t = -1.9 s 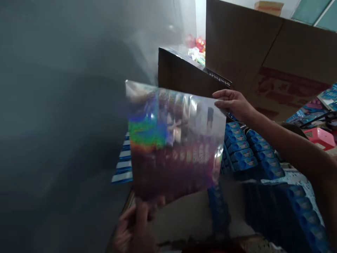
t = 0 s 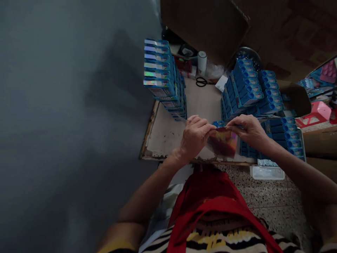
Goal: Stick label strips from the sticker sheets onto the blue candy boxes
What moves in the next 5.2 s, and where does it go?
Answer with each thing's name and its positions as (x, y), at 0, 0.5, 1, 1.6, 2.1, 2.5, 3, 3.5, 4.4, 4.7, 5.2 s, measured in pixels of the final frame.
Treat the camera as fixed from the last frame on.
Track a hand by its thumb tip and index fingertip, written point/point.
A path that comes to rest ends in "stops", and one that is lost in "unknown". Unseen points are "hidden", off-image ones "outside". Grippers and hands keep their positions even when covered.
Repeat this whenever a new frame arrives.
holographic sticker sheet: (222, 142) (215, 145) (211, 141) (206, 142) (200, 143) (199, 140) (196, 141) (177, 147) (185, 148) (184, 149) (176, 145)
holographic label strip: hidden hidden hidden hidden hidden hidden hidden hidden hidden (168, 142) (193, 135)
left hand: (217, 128)/(215, 129) (210, 133)/(206, 134) (205, 130)/(202, 130) (201, 128)/(199, 130) (195, 131)/(194, 132) (189, 130)/(188, 132) (182, 127)/(180, 129) unknown
right hand: (226, 127)/(225, 131) (219, 128)/(219, 132) (213, 128)/(213, 133) (208, 128)/(206, 133) (204, 129)/(202, 132) (197, 129)/(197, 133) (189, 128)/(189, 131) (190, 139)/(187, 135) (171, 139)/(164, 134) (169, 144)/(165, 141) (195, 135)/(198, 137)

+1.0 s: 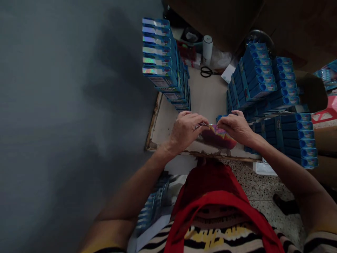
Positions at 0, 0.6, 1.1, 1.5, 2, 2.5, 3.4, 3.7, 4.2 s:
holographic sticker sheet: (216, 137) (211, 138) (204, 138) (204, 135) (201, 136) (180, 141) (189, 142) (188, 142) (180, 138)
holographic label strip: hidden hidden hidden hidden hidden hidden hidden (172, 135) (197, 129)
left hand: (210, 125)/(207, 125) (206, 123)/(204, 124) (199, 126)/(198, 126) (194, 124)/(192, 126) (186, 120)/(184, 123) unknown
right hand: (219, 123)/(218, 129) (214, 123)/(211, 128) (209, 124)/(207, 127) (201, 123)/(201, 127) (193, 122)/(193, 125) (194, 133)/(191, 129) (175, 132)/(168, 126) (173, 137)/(169, 134) (200, 129)/(203, 131)

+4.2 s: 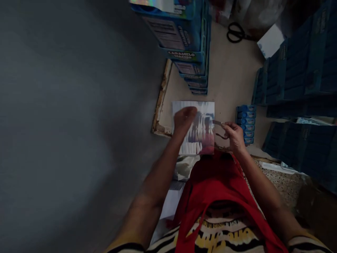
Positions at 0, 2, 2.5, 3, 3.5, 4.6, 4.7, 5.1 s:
holographic label strip: (219, 124) (253, 123) (244, 117) (242, 116) stops
left hand: (194, 105)/(194, 109) (252, 124)/(243, 122) (240, 116)/(236, 118) (237, 114)/(234, 116) (199, 109)/(196, 104) (178, 110)/(177, 111) (177, 111)/(176, 112) (175, 105)/(173, 102)
right hand: (222, 124)/(224, 125) (260, 107)/(257, 113) (250, 116)/(254, 116) (249, 114)/(253, 113) (256, 117)/(261, 115) (185, 116)/(180, 109) (187, 119)/(181, 112) (195, 123)/(196, 124)

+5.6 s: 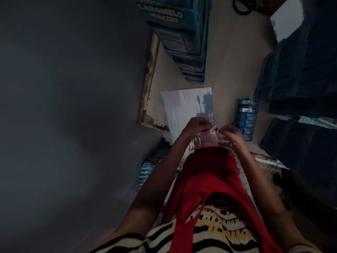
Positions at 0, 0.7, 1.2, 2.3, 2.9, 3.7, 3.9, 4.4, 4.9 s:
holographic label strip: (217, 131) (243, 117) stops
left hand: (215, 126)/(210, 126) (239, 116)/(237, 117) (239, 115)/(236, 113) (237, 126)/(237, 124) (237, 126)/(235, 127) (236, 122)/(237, 124) stops
right hand: (219, 130)/(221, 132) (250, 116)/(248, 119) (249, 114)/(256, 116) (251, 113)/(246, 117) (243, 127)/(251, 123) (248, 122)/(252, 117) (249, 122)/(252, 118) (248, 121)/(252, 118) (247, 120)/(252, 118)

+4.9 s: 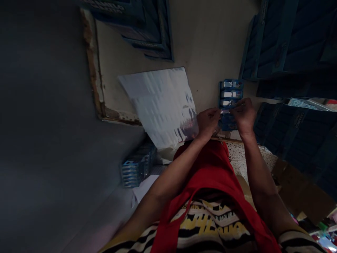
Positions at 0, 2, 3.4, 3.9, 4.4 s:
holographic sticker sheet: (160, 105) (169, 113) (170, 117) (169, 111) (164, 107)
holographic label strip: hidden hidden hidden (167, 108) (203, 126)
left hand: (220, 110)/(222, 111) (151, 85)/(137, 77) (137, 84)/(142, 88) (146, 82)/(146, 84) (199, 124)/(195, 125)
right hand: (232, 106)/(238, 104) (178, 103)/(170, 91) (156, 100)/(148, 91) (172, 112)/(176, 113) (208, 126)/(209, 128)

